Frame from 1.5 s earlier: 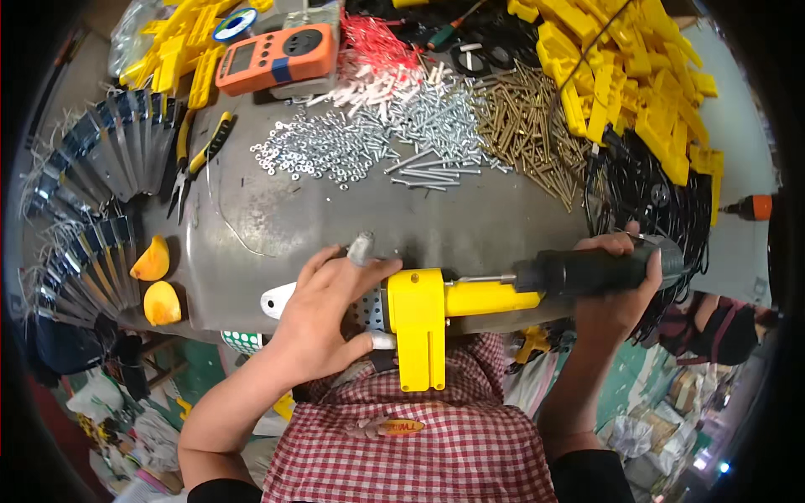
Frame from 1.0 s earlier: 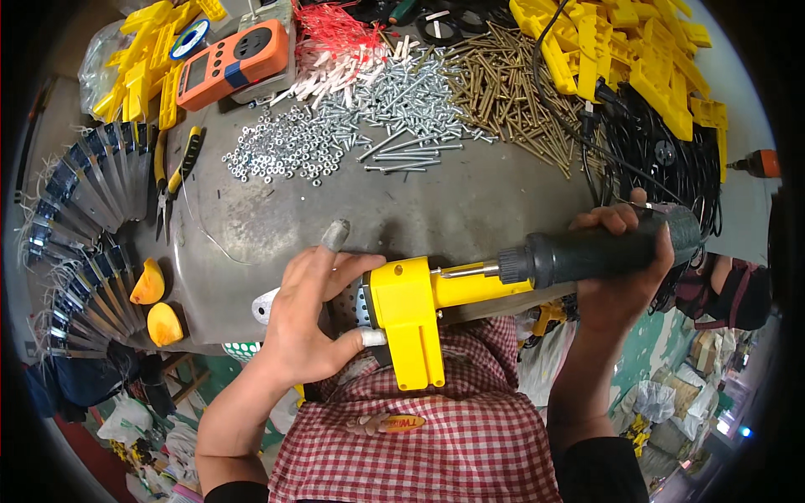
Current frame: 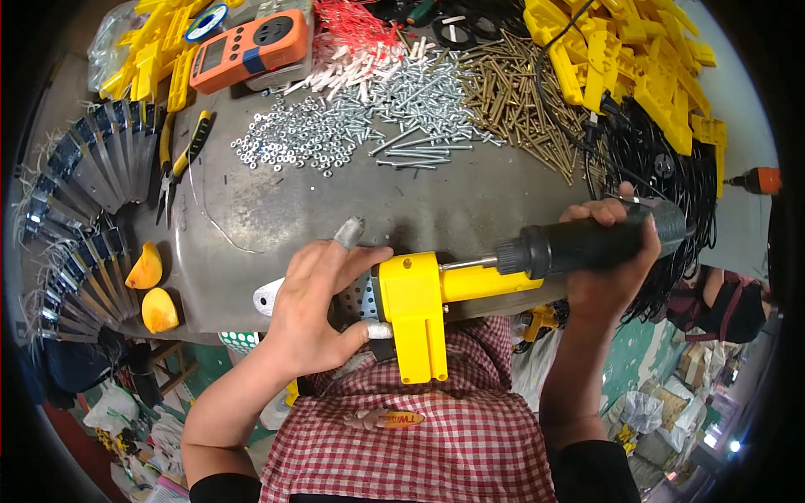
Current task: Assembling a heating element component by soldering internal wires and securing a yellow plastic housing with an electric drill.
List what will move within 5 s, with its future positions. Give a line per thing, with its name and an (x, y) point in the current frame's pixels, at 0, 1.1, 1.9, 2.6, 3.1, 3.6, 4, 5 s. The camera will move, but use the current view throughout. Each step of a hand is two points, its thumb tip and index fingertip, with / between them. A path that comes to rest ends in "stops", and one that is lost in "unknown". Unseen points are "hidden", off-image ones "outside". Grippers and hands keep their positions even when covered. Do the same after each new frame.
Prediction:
dark electric screwdriver: (585, 245) (580, 245) (573, 246) (580, 220) (588, 226) (588, 259) (575, 260) (570, 266)
assembled yellow pipe welder with cord: (409, 294) (413, 293) (407, 292) (412, 280) (408, 275) (398, 273) stops
left hand: (363, 319)/(354, 235) (325, 190)/(331, 175) (347, 287)/(327, 285) (347, 279)/(341, 272) (346, 277)/(344, 253) (360, 310)/(338, 220) (354, 306)/(350, 225) (335, 307)/(324, 305)
right hand: (651, 221)/(628, 185) (648, 226)/(624, 180) (650, 231)/(626, 186) (647, 200)/(624, 161) (662, 212)/(639, 169) (664, 246)/(641, 194) (653, 255)/(633, 205) (648, 254)/(625, 199)

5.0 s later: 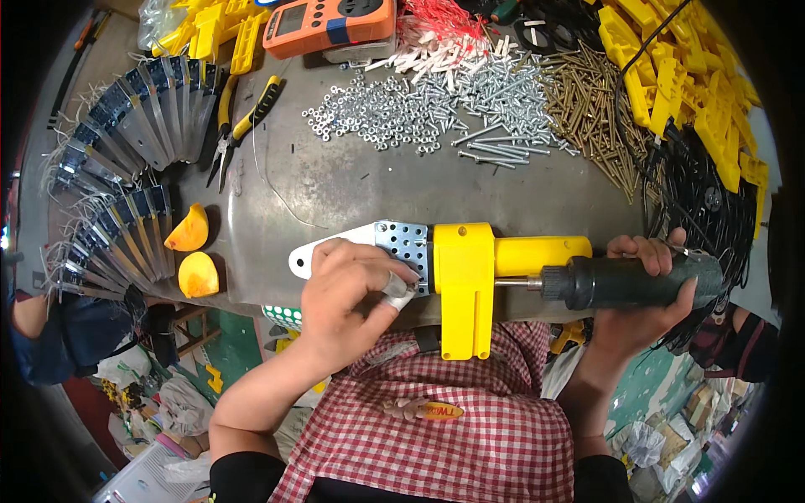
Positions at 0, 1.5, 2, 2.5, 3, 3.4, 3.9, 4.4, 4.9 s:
dark electric screwdriver: (623, 283) (633, 275) hidden (750, 158) stops
assembled yellow pipe welder with cord: (462, 264) (478, 258) (447, 259) (416, 235) (285, 225) (250, 217) stops
green dotted sticker sheet: (283, 316) (283, 316) (283, 316) (283, 316) (283, 316) (283, 316) (312, 342) (313, 336) (306, 332)
left hand: (395, 294)/(389, 290) (418, 300)/(421, 279) (401, 293)/(398, 276) (532, 259)/(567, 174) (248, 109)/(264, 65) (165, 248)/(162, 212) (320, 331)/(317, 313) (335, 324)/(334, 304) (331, 319)/(324, 304)

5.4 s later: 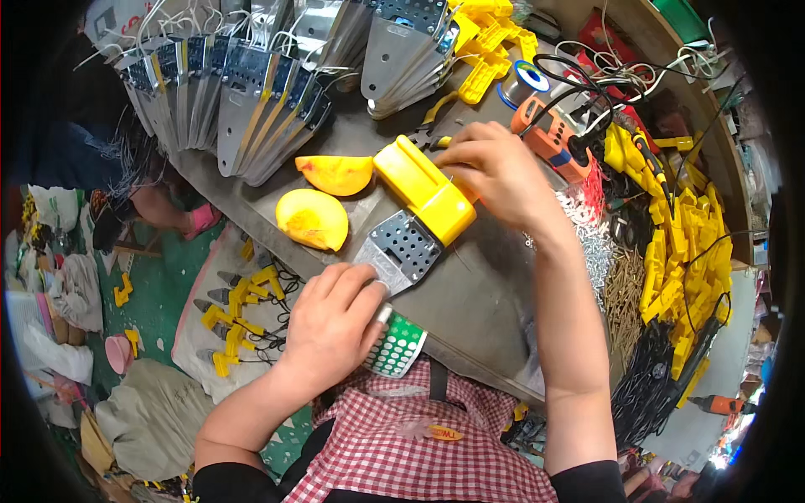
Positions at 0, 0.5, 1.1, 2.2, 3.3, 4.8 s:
assembled yellow pipe welder with cord: (440, 211) (452, 226) (260, 372) hidden hidden hidden
green dotted sticker sheet: (395, 346) (387, 348) (378, 350) (420, 322) (390, 340) (390, 340)
large rounded peach piece: (312, 219) (312, 219) (312, 219) (312, 219) (310, 215) (604, 469)
left hand: (378, 316)/(381, 291) (537, 214)/(545, 145) (233, 373)/(229, 360) (335, 385)/(337, 382) (344, 238)/(278, 191) (556, 463)/(619, 434)
right hand: (464, 161)/(457, 147) (663, 168)/(666, 149) (422, 379)/(399, 359) (445, 252)/(445, 246) (352, 193)/(338, 117) (557, 485)/(618, 448)

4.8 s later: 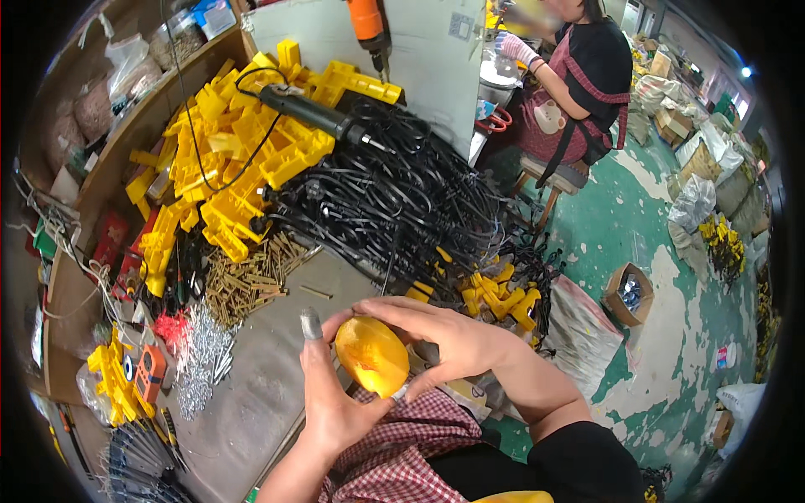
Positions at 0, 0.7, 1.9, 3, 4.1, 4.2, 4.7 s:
large rounded peach piece: (371, 356) (510, 106) hidden hidden hidden hidden hidden
peach wedge: hidden hidden (305, 497) (124, 386) (116, 363) (125, 373) (125, 372)
thin solder wire: hidden hidden hidden (189, 432) (185, 466) (215, 465) (211, 465)
left hand: (395, 388)/(335, 316) (319, 372)/(283, 326) (303, 449)/(287, 434) (193, 443)/(182, 436) outside outside (162, 467)/(147, 474)
right hand: (413, 404)/(367, 301) (495, 114)/(522, 96) outside (124, 387)/(127, 354) (128, 370)/(120, 343) (134, 377)/(124, 354) (158, 380)/(159, 372)

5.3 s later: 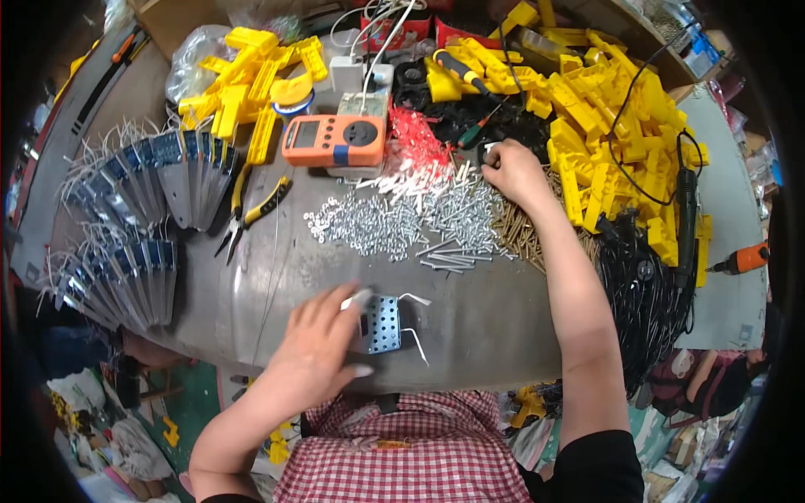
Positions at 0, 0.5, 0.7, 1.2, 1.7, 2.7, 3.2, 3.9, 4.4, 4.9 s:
metal heating plate with white wires: (367, 324) (344, 321) (337, 330) (362, 334) (356, 343) (406, 347) stops
black ring spacer: (491, 155) (484, 275) (467, 326) (464, 330) (440, 316) (444, 342) stops
yellow plastic handle housing: hidden hidden hidden hidden (601, 197) (453, 231) (277, 240) (357, 255) (386, 264) (403, 280)
long silver screw: hidden hidden hidden hidden hidden hidden hidden (433, 254) (455, 275) hidden
long silver screw: hidden hidden hidden hidden hidden hidden hidden (464, 265) (492, 275) (472, 287)
left hand: (358, 367)/(362, 307) (400, 342)/(410, 314) (405, 333)/(423, 320) (424, 346)/(436, 306) (417, 364)/(437, 322) (402, 258)/(440, 236) (267, 274)/(261, 244) (347, 298)/(341, 248) (392, 317)/(384, 265) (413, 322)/(395, 281)
right hand: (486, 171)/(492, 164) (488, 300)/(495, 284) (469, 351)/(474, 331) (447, 350)/(467, 292) (579, 210)/(602, 197) (476, 273)/(490, 219) (453, 229)/(448, 220) (426, 265)/(425, 251) (455, 286)/(443, 272) (470, 292)/(481, 247)

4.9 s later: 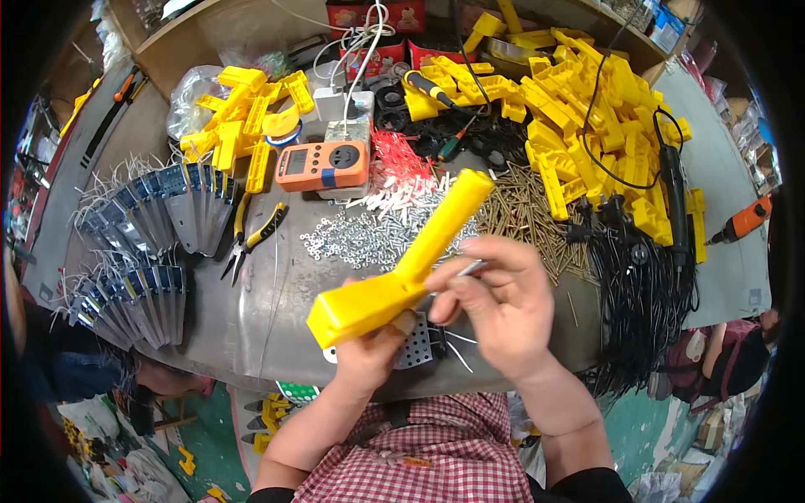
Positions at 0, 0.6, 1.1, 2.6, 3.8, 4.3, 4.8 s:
dark electric screwdriver: (674, 201) (674, 201) (674, 201) (633, 266) (569, 315) stops
metal heating plate with white wires: (409, 346) (409, 346) (350, 347) (349, 350) (378, 350) (378, 350) (391, 358)
black ring spacer: (438, 340) (438, 340) (438, 340) (438, 340) (438, 340) (438, 340) (418, 340)
yellow plastic handle housing: (392, 283) (402, 293) (426, 351) (461, 343) (451, 340) stops
long silver screw: (453, 280) hidden hidden hidden (478, 336) stops
left hand: (406, 322)/(385, 285) (419, 323)/(396, 292) (431, 360)/(435, 308) (422, 379)/(428, 323) (375, 284)/(374, 271) (360, 305)/(369, 293) (398, 344)/(391, 334)
right hand: (447, 282)/(452, 239) (456, 300)/(444, 275) (476, 381)/(457, 363) (646, 259)/(632, 227) (616, 298)/(598, 267) (615, 299)/(596, 271) (613, 305)/(597, 278)

